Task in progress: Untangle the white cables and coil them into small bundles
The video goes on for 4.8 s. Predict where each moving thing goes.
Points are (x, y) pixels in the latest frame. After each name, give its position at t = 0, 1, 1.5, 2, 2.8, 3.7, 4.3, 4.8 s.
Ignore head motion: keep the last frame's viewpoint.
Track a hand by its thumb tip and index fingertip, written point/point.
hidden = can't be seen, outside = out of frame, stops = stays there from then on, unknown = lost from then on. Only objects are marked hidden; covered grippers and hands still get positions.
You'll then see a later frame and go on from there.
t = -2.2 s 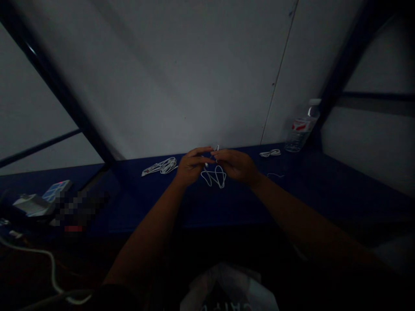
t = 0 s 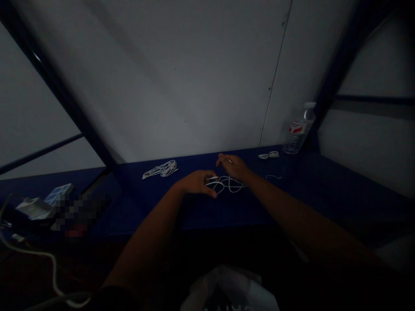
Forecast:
white cable: (224, 183) (211, 175) (209, 172) (208, 164) (208, 170) (205, 164) (210, 167) (209, 170)
left hand: (218, 194)/(217, 184) (207, 163)/(204, 166) (207, 160)/(205, 159) unknown
right hand: (218, 155)/(217, 167) (211, 172)/(212, 172) (212, 176)/(212, 171) (214, 163)/(215, 164) (212, 163)/(212, 167) (252, 135)/(228, 151) (254, 133)/(244, 135) (252, 134)/(244, 141)

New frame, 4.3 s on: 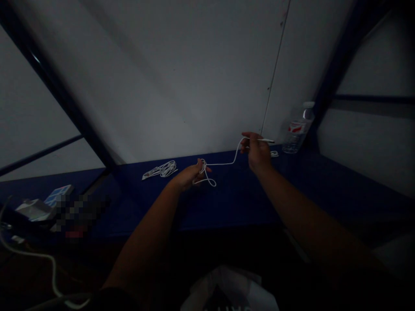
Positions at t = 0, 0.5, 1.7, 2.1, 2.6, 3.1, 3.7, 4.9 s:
white cable: (209, 168) (209, 171) (206, 174) (206, 171) (200, 172) (207, 173) (212, 174) (208, 162)
left hand: (208, 166)/(210, 173) (210, 183)/(214, 171) (208, 173)/(214, 179) (214, 178)/(209, 180) (205, 159)/(207, 172) (219, 186)/(219, 175) (222, 183)/(214, 183) (210, 160)/(215, 163)
right hand: (254, 133)/(244, 135) (252, 134)/(244, 141) (224, 153)/(225, 157) (222, 157)/(221, 154) (209, 188)/(205, 186) (210, 175)/(205, 162) (213, 164)/(213, 168) (213, 159)/(213, 165)

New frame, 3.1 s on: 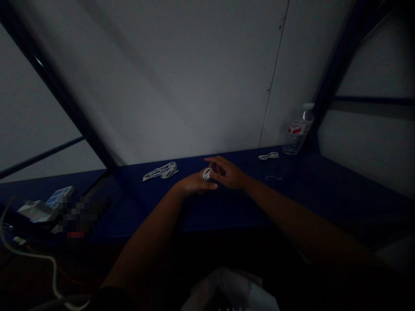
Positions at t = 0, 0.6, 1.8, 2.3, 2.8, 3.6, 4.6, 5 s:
white cable: (207, 175) (212, 175) (208, 164) (213, 176) (215, 177) (220, 171) (210, 168) (207, 166)
left hand: (219, 187)/(220, 176) (223, 185)/(214, 185) (210, 161)/(216, 164) (224, 185)/(222, 178) (221, 184)/(221, 178) (217, 171)/(218, 180) unknown
right hand: (210, 176)/(206, 163) (214, 165)/(214, 169) (214, 161)/(213, 166) (213, 169)/(211, 169) (209, 172)/(212, 175) (221, 161)/(220, 161) (218, 170)/(216, 170) (213, 173)/(211, 173)

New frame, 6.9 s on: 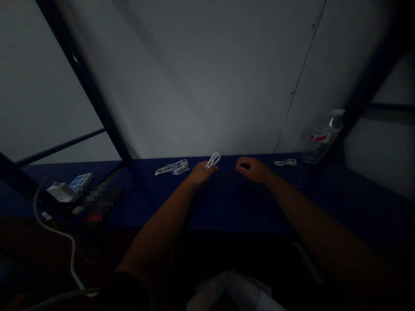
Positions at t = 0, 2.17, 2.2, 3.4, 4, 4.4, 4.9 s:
white cable: (213, 160) (221, 171) (222, 172) (222, 173) (226, 166) stops
right hand: (235, 169)/(236, 171) (225, 179)/(219, 170) (225, 179)/(219, 171) (225, 176)/(220, 172) (224, 174)/(221, 170) (221, 170)/(221, 171) (221, 172)/(221, 173)

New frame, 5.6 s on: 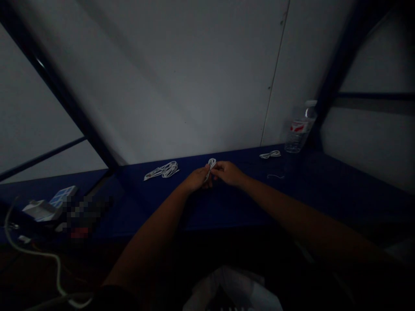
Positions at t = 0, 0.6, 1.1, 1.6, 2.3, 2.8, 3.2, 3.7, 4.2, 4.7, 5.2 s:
white cable: (211, 167) (203, 163) (205, 165) (209, 163) (210, 162) (212, 165) (226, 163) (245, 155) stops
white cable: (170, 169) (170, 169) (170, 169) (170, 169) (170, 169) (170, 169) (170, 169) (170, 169) (170, 169) (171, 169) (206, 173)
left hand: (210, 165)/(212, 180) (200, 156)/(204, 170) (204, 159)/(207, 173) (208, 159)/(209, 174) (209, 161)/(211, 174) (213, 170)/(214, 165) (214, 173)/(219, 165) (211, 171)/(214, 166) (204, 171)/(205, 169) (194, 169)/(193, 165) (197, 164)/(200, 161)
right hand: (210, 172)/(211, 174) (214, 165)/(214, 165) (211, 168)/(208, 166) (213, 170)/(210, 170) (213, 168)/(212, 169) (212, 169)/(214, 171) (229, 160)/(229, 162) (250, 151)/(251, 152) (258, 163)/(257, 160) (239, 166)/(238, 165) (230, 173)/(227, 170)

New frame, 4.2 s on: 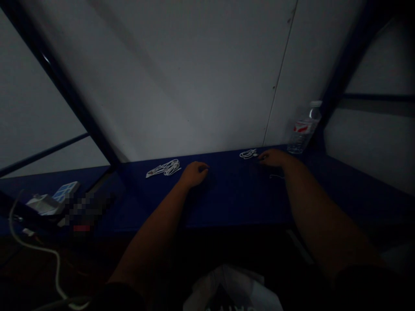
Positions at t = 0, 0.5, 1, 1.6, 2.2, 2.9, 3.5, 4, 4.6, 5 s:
white cable: (172, 168) (173, 166) (209, 172) (211, 175) (213, 177) (209, 179) (206, 181) (209, 173) (214, 178) (216, 183)
left hand: (206, 170)/(207, 167) (196, 167)/(195, 163) (199, 162)/(203, 159) (208, 177)/(209, 172) (213, 183)/(214, 179) (203, 176)/(206, 171) (207, 172)/(206, 168) (205, 172)/(204, 173) (208, 176)/(211, 168) (211, 179)/(215, 181)
right hand: (260, 162)/(259, 159) (242, 165)/(240, 164) (233, 171)/(229, 169) (221, 182)/(218, 182) (220, 180)/(217, 177) (219, 181)/(218, 174) (220, 178)/(218, 178) (226, 166)/(224, 164) (261, 133)/(261, 133) (249, 139)/(249, 138)

